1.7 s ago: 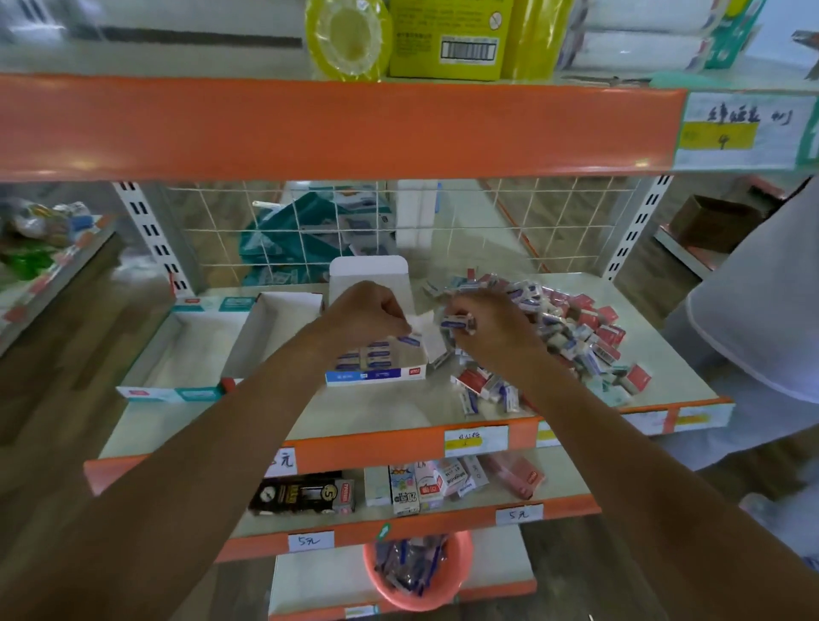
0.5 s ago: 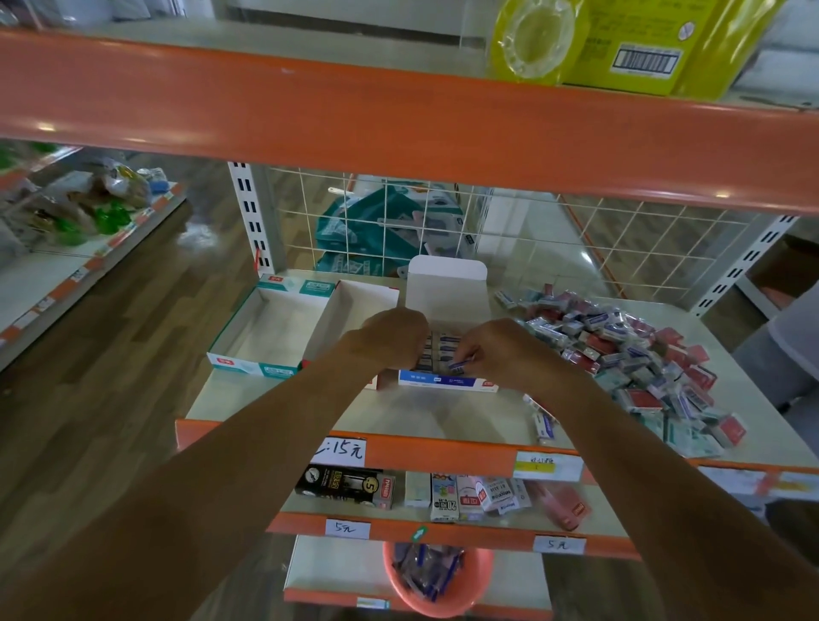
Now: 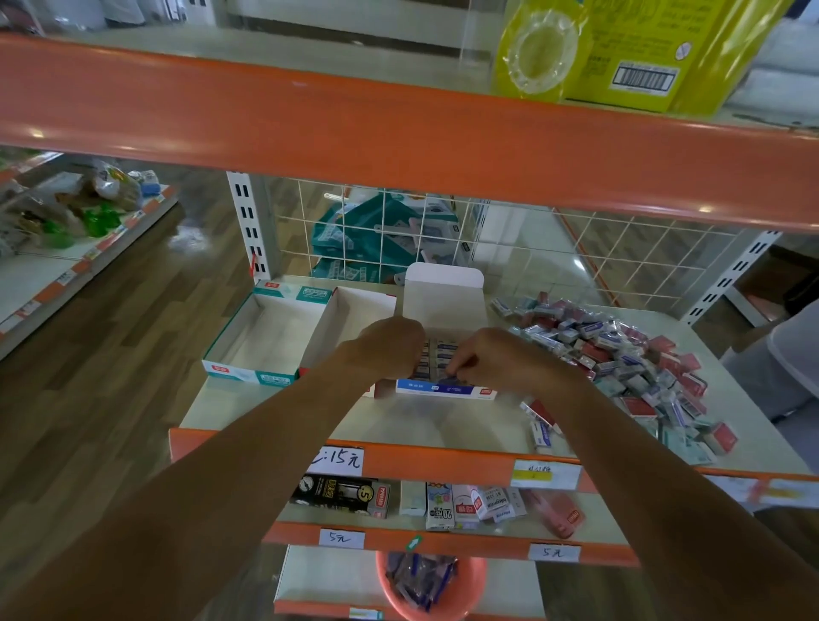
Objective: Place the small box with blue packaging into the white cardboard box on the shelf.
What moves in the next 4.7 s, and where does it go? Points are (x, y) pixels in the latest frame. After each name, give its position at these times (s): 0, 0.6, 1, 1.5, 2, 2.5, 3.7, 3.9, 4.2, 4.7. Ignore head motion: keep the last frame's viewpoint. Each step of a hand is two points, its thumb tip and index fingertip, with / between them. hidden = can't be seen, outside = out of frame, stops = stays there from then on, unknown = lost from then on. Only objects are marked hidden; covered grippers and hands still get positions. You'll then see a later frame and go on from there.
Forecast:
small blue and white box: hidden hidden hidden hidden hidden hidden (484, 355) (460, 348) (450, 344) (454, 350)
small blue and white box: hidden hidden hidden hidden hidden hidden (528, 344) (510, 334) (481, 342) (475, 339)
left hand: (423, 363)/(420, 344) (428, 356)/(424, 342) (422, 359)/(418, 350) (514, 332)/(511, 323) (562, 370)/(554, 371) (570, 414)/(560, 403) (482, 343)/(473, 325) (459, 339)/(465, 328) (447, 347)/(452, 331) (458, 352)/(455, 341)
right hand: (462, 372)/(443, 374) (452, 370)/(445, 356) (453, 365)/(443, 358) (534, 351)/(522, 321) (584, 384)/(577, 366) (583, 416)/(583, 406) (518, 357)/(532, 348) (495, 340)/(504, 332) (480, 331)/(485, 327) (474, 346)/(479, 334)

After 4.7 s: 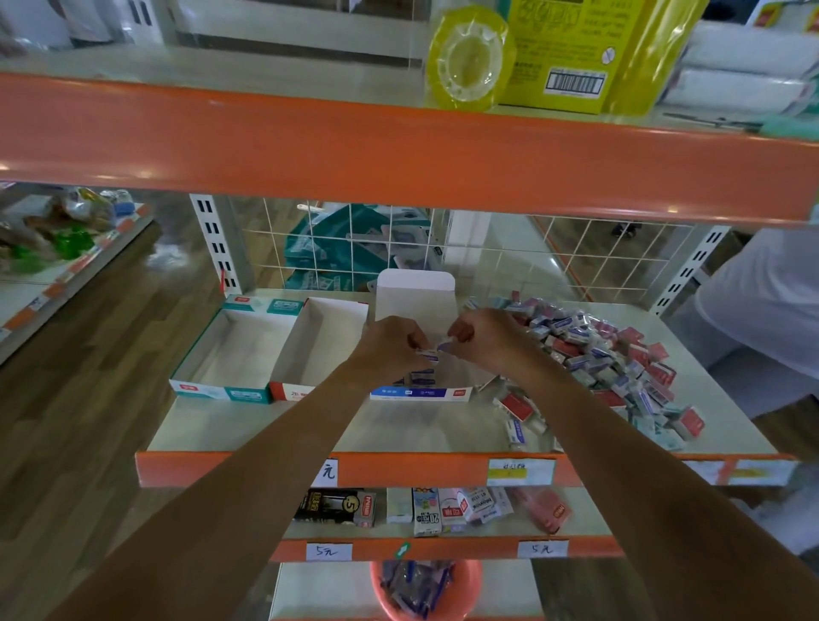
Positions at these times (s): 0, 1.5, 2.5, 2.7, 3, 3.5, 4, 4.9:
left hand: (429, 355)/(427, 345) (442, 342)/(436, 339) (460, 333)/(453, 327) (487, 313)/(481, 315) (527, 334)/(524, 339) (553, 385)/(535, 375) (535, 387)/(525, 374) (467, 348)/(463, 329)
right hand: (446, 348)/(451, 336) (455, 331)/(455, 333) (480, 328)/(478, 323) (528, 330)/(531, 312) (581, 348)/(584, 325) (589, 418)/(594, 390) (540, 414)/(570, 415) (492, 363)/(499, 349)

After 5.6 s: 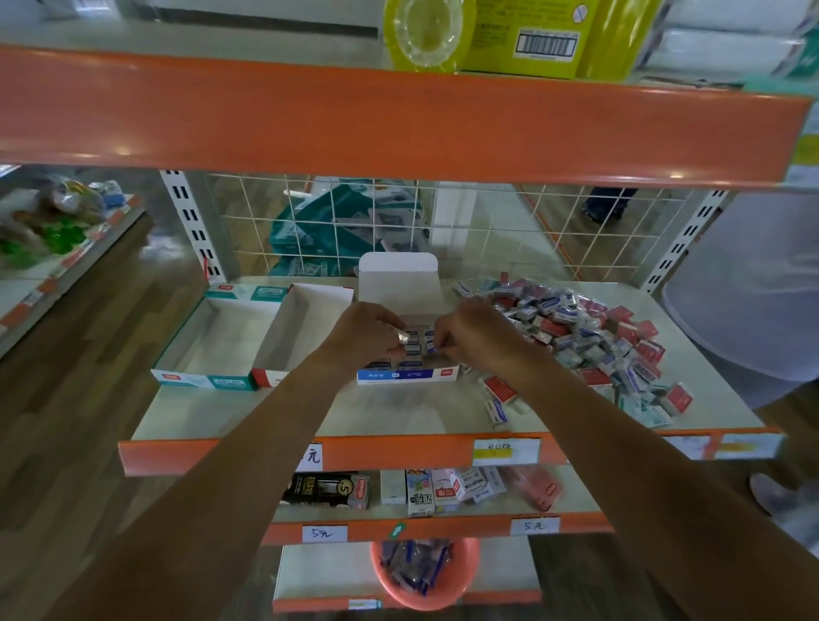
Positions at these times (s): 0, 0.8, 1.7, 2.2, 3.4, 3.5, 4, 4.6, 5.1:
small blue and white box: (495, 411) (495, 411) (495, 411) (495, 411) (503, 412) (503, 402) (455, 346) (406, 338) (399, 343)
small blue and white box: hidden hidden hidden hidden (532, 398) (534, 398) (519, 367) (438, 352) (437, 352)
left hand: (398, 338)/(402, 326) (436, 344)/(426, 342) (435, 342)/(429, 337) (432, 341)/(426, 335) (505, 413)/(513, 400) (506, 409)/(508, 388) (458, 349)/(450, 337) (409, 343)/(403, 330) (398, 347)/(396, 337)
right hand: (442, 348)/(437, 343) (450, 327)/(449, 331) (469, 324)/(471, 332) (478, 326)/(481, 333) (538, 419)/(530, 400) (532, 411)/(530, 397) (511, 369)/(514, 355) (451, 355)/(441, 348) (447, 359)/(435, 363)

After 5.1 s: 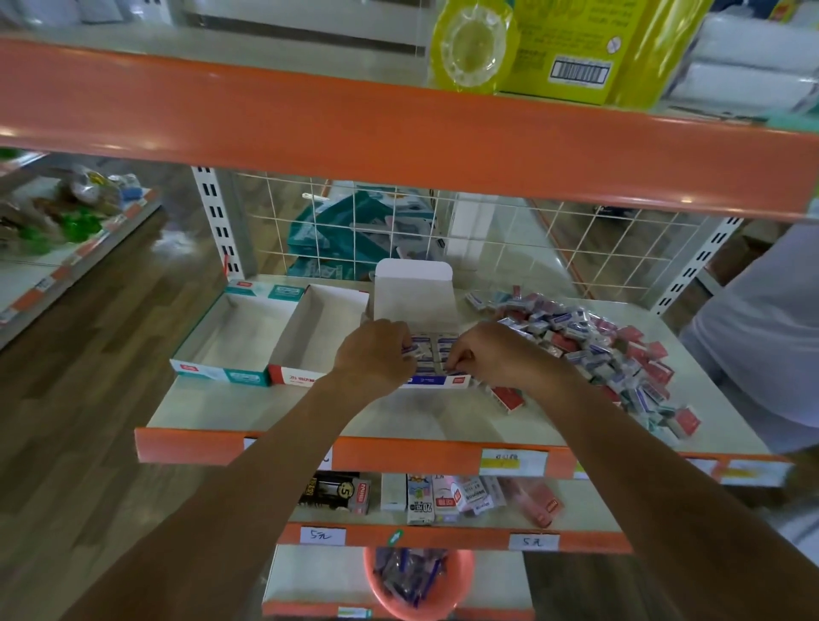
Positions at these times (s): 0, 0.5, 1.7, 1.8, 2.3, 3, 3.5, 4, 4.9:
left hand: (411, 353)/(410, 342) (399, 341)/(399, 331) (408, 319)/(397, 301) (407, 319)/(401, 311) (401, 324)/(395, 305) (395, 331)/(390, 308) (442, 316)/(439, 298) (441, 322)/(439, 304) (390, 329)/(373, 287)
right hand: (458, 367)/(446, 370) (450, 361)/(454, 356) (429, 321)/(429, 325) (430, 324)/(431, 328) (428, 331)/(431, 334) (429, 338)/(433, 343) (495, 328)/(491, 325) (504, 330)/(504, 307) (427, 339)/(425, 322)

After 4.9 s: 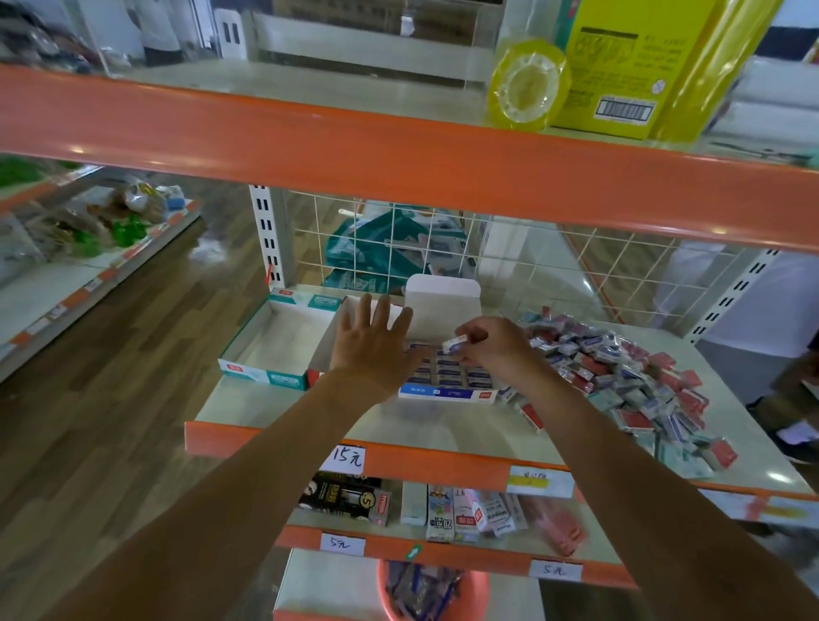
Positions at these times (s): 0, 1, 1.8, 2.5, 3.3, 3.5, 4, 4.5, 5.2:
small blue and white box: hidden hidden hidden hidden hidden (599, 363) (549, 332) (457, 335) (427, 353)
small blue and white box: hidden hidden hidden hidden hidden hidden (580, 349) (503, 342) (458, 354)
left hand: (425, 343)/(409, 301) (431, 346)/(418, 305) (576, 367)/(571, 326) (614, 387)/(604, 357) (608, 371)/(591, 363) (596, 363)/(588, 361) (554, 353)/(557, 335) (467, 353)/(464, 334) (436, 346)/(427, 337)
right hand: (458, 355)/(456, 337) (453, 349)/(448, 337) (596, 373)/(612, 331) (641, 395)/(649, 370) (626, 380)/(624, 378) (630, 366)/(629, 362) (588, 358)/(579, 340) (503, 349)/(503, 336) (466, 355)/(464, 351)

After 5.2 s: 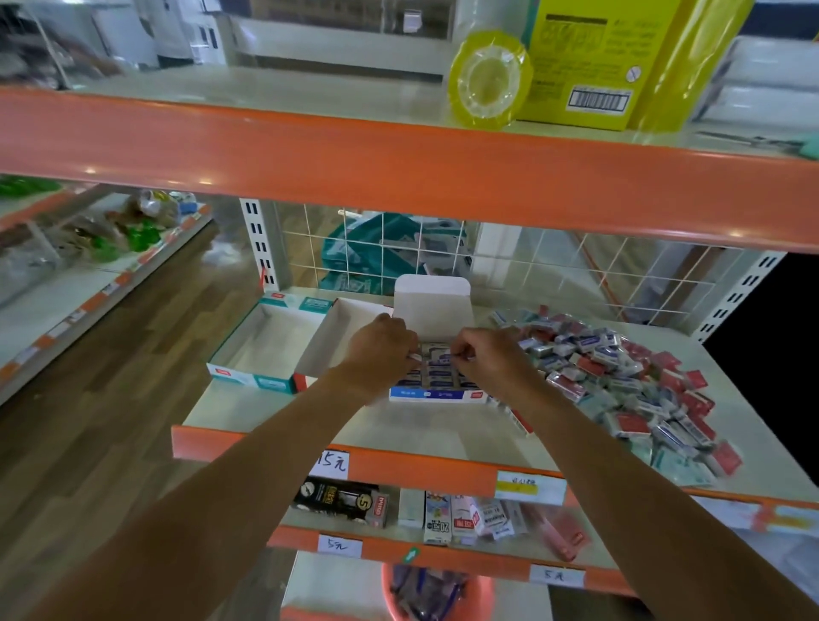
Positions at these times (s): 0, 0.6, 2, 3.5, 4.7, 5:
small blue and white box: hidden hidden hidden hidden (520, 340) (480, 329)
small blue and white box: hidden hidden hidden hidden (555, 336) (513, 330)
left hand: (424, 348)/(416, 339) (424, 360)/(412, 347) (419, 347)/(412, 334) (569, 349)/(556, 330) (511, 346)/(515, 346) (483, 329)/(470, 342)
right hand: (455, 357)/(454, 353) (446, 358)/(449, 359) (435, 351)/(437, 350) (612, 364)/(617, 342) (548, 344)/(552, 332) (514, 342)/(518, 330)

